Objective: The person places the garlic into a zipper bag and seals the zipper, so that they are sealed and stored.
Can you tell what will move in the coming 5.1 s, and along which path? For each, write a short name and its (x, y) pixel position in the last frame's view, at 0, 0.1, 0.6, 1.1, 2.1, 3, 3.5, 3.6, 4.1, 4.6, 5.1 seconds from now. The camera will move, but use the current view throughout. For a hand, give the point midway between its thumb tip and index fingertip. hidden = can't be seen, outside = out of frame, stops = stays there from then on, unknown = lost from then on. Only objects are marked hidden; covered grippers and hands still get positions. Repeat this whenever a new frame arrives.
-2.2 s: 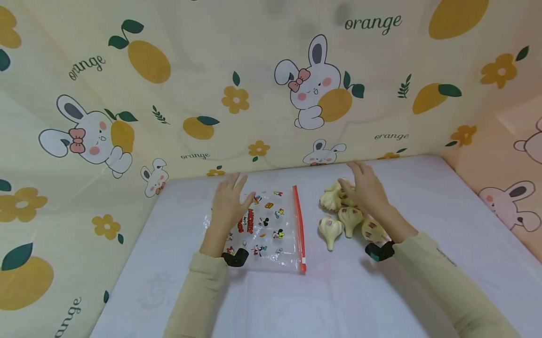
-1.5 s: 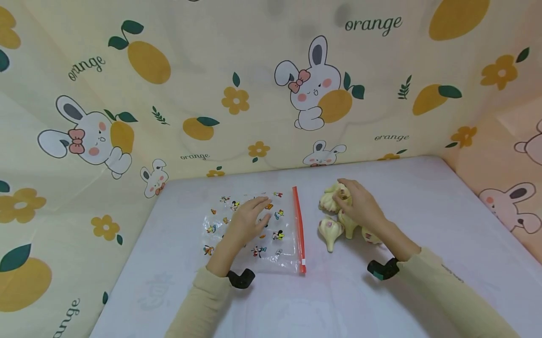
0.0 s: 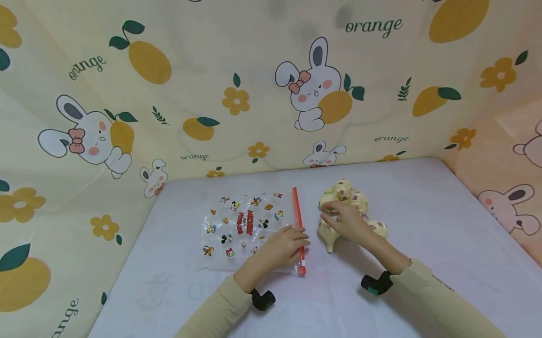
left hand: (310, 246) (310, 246) (306, 247) (304, 243) (299, 231) (301, 223) (298, 214) (296, 213) (284, 205) (273, 198) (272, 195)
right hand: (326, 212) (326, 212) (326, 213) (323, 213) (308, 213) (304, 212) (302, 212) (303, 212) (303, 212) (305, 211) (309, 208)

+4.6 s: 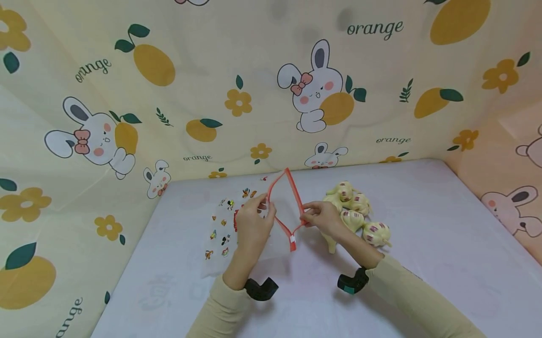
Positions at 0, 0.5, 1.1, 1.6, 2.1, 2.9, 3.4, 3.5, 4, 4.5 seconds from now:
right hand: (306, 212) (311, 209) (319, 206) (333, 205) (356, 206) (377, 216) (380, 224) (380, 225) (380, 229) (380, 232)

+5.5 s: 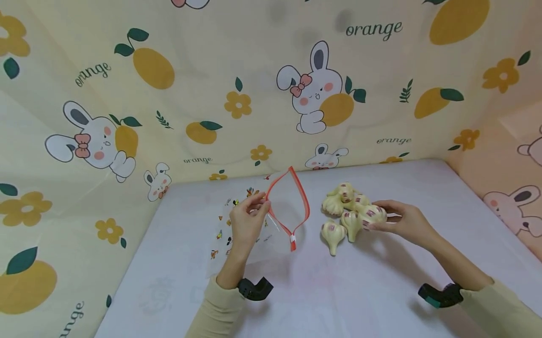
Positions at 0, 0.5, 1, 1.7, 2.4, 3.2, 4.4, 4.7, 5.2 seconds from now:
garlic bulb: (373, 217) (362, 212) (355, 209) (343, 205) (328, 204) (308, 203) hidden hidden hidden
right hand: (376, 215) (366, 210) (358, 206) (347, 202) (332, 202) (312, 203) (332, 215) (336, 220) (338, 228)

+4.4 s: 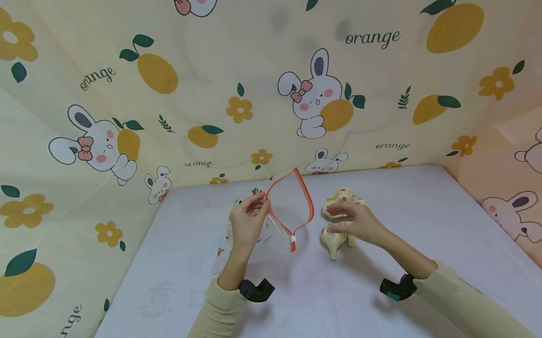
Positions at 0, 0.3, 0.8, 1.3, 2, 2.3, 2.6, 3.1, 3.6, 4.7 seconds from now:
garlic bulb: (332, 239) (332, 239) (332, 239) (335, 240) (334, 241) (333, 242) (334, 242) (334, 240) (334, 232) (326, 201)
right hand: (332, 219) (336, 224) (337, 232) (337, 233) (336, 239) (335, 241) (336, 241) (337, 238) (337, 230) (329, 199)

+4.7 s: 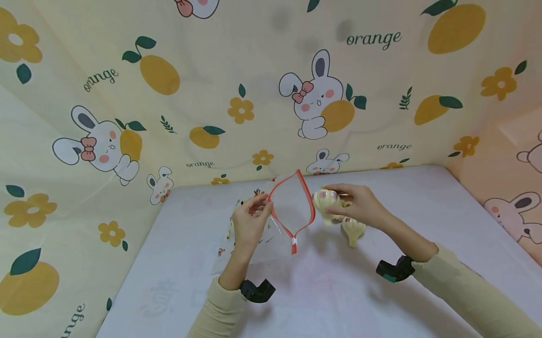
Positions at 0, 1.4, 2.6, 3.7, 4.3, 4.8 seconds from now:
garlic bulb: (327, 202) (305, 200) hidden hidden hidden hidden
right hand: (330, 200) (308, 197) (309, 202) (339, 202) (354, 204) (359, 215)

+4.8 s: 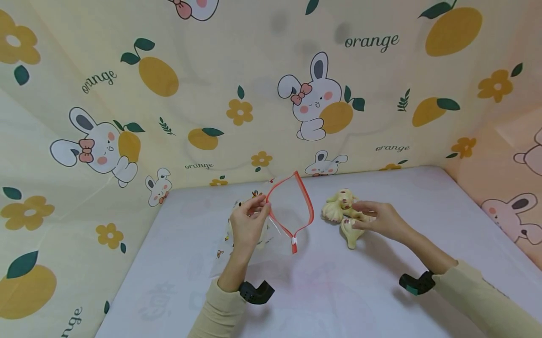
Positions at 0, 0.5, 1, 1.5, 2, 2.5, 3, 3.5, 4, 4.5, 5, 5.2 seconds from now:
garlic bulb: (351, 229) (351, 229) (351, 230) (349, 235) (347, 235) (347, 231) (338, 215) (330, 203) (317, 199) (305, 204) hidden hidden
right hand: (358, 216) (360, 218) (359, 220) (356, 227) (355, 235) (356, 230) (349, 214) (339, 203) (326, 199) (313, 204) (318, 206) (323, 206)

